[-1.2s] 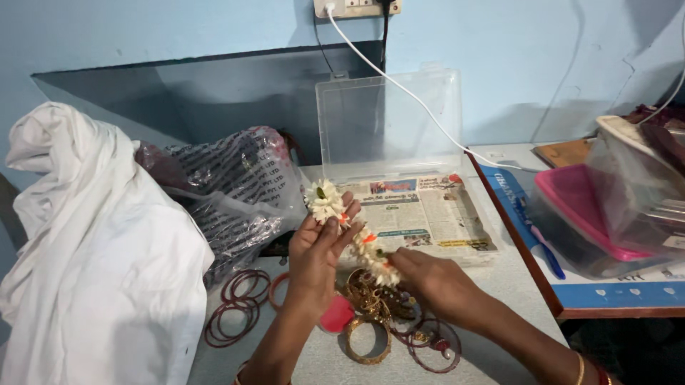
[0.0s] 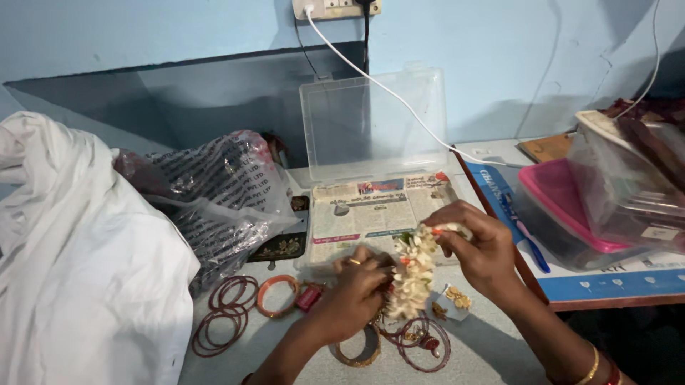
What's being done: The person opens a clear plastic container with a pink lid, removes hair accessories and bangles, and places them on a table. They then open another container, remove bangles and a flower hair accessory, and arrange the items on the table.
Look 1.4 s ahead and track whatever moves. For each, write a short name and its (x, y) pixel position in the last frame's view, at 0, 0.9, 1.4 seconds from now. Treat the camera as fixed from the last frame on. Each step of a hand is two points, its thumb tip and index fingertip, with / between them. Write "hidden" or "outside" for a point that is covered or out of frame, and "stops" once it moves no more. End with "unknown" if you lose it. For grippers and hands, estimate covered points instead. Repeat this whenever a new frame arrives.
white flower hair garland: (413, 272) (372, 235) (389, 237)
left hand: (384, 293)/(402, 280) (369, 257)/(374, 253) (384, 262)/(384, 249)
right hand: (437, 233)/(429, 227) (385, 269)/(384, 266) (404, 247)/(408, 231)

